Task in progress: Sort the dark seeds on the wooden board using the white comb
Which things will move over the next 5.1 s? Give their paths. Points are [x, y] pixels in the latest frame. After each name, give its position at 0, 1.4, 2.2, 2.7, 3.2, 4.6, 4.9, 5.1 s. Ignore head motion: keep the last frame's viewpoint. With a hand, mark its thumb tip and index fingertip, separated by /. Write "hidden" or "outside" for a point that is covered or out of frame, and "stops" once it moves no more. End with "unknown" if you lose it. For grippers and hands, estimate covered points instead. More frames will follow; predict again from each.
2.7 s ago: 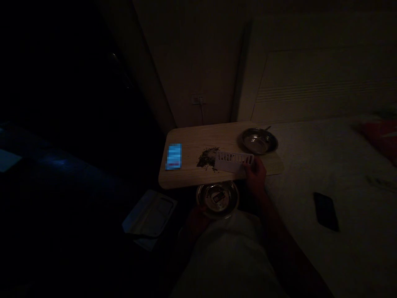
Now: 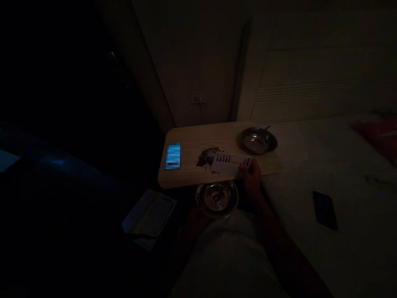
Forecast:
white slotted plastic comb: [231, 164] [226, 166] [224, 166] [223, 168] [223, 169] [233, 161] stops
right hand: [241, 166]/[244, 163] [236, 167]/[238, 165] [234, 167]/[237, 166] [234, 168]/[237, 167] [234, 168]/[236, 167] [244, 164]/[247, 162] stops

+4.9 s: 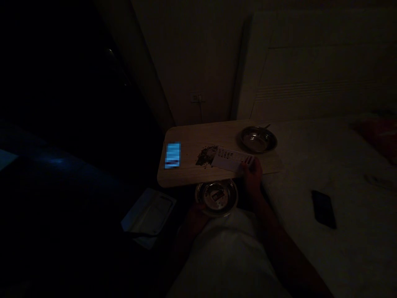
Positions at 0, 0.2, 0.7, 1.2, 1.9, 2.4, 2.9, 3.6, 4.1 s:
white slotted plastic comb: [234, 161] [233, 161] [227, 164] [225, 172] [251, 153] [251, 153] [214, 160] [226, 160] [217, 158]
right hand: [243, 163]/[246, 162] [242, 164]/[244, 162] [237, 166]/[240, 165] [236, 170]/[239, 166] [259, 161]/[263, 162] [256, 161]/[259, 159] [223, 166]/[223, 163] [234, 165]/[235, 162] [225, 162]/[226, 159]

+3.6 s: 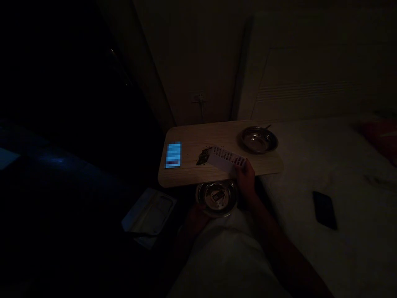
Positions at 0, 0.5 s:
white slotted plastic comb: [227, 161] [218, 158]
right hand: [236, 165]/[236, 162] [226, 162]/[227, 159]

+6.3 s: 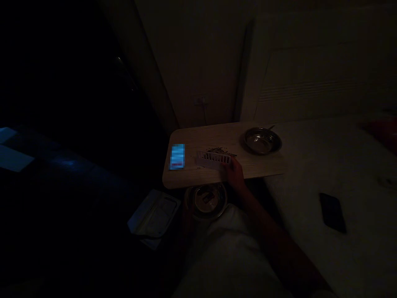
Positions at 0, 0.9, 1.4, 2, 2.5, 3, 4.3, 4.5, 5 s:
white slotted plastic comb: [213, 160] [213, 162] [212, 163] [211, 167] [210, 169] [210, 174] [236, 155] [236, 155] [233, 160]
round steel bowl: [206, 201] [204, 200] [203, 200] [203, 200] [203, 199] [203, 200] [215, 201] stops
right hand: [223, 163]/[222, 160] [222, 163]/[221, 161] [223, 165]/[221, 161] [222, 167]/[221, 164] [221, 169]/[221, 166] [221, 173]/[220, 170] [245, 160]/[248, 156] [245, 160]/[248, 156] [243, 163]/[243, 159]

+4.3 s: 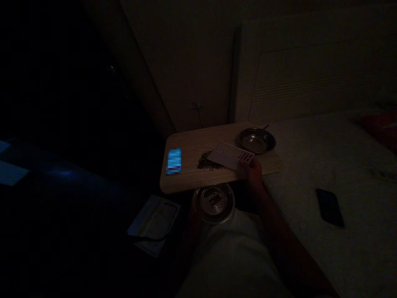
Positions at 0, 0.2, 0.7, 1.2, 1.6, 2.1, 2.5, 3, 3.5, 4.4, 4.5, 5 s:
white slotted plastic comb: [231, 156] [232, 157] [229, 162] [228, 163] [228, 164] [227, 165] [225, 165] [224, 167] [223, 168] [222, 171] stops
right hand: [240, 161]/[243, 157] [241, 161]/[243, 157] [238, 164]/[239, 160] [238, 164]/[238, 161] [238, 165]/[239, 161] [237, 165]/[237, 163] [235, 167]/[235, 164] [233, 167]/[233, 165] [233, 168]/[232, 166] [233, 170]/[233, 167] stops

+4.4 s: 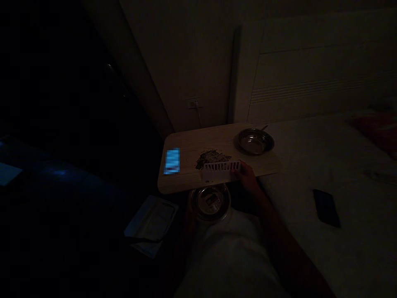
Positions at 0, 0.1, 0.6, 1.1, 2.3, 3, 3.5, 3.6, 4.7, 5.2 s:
white slotted plastic comb: [221, 171] [221, 171] [220, 173] [226, 167] [231, 162] [229, 163] [227, 164] [226, 164] [221, 167] [219, 170]
right hand: [231, 170]/[231, 167] [231, 170]/[231, 167] [231, 171]/[231, 168] [235, 167]/[237, 164] [240, 163]/[241, 160] [238, 164]/[239, 162] [237, 165]/[237, 163] [236, 165]/[236, 163] [231, 167]/[231, 166] [229, 169]/[229, 167]

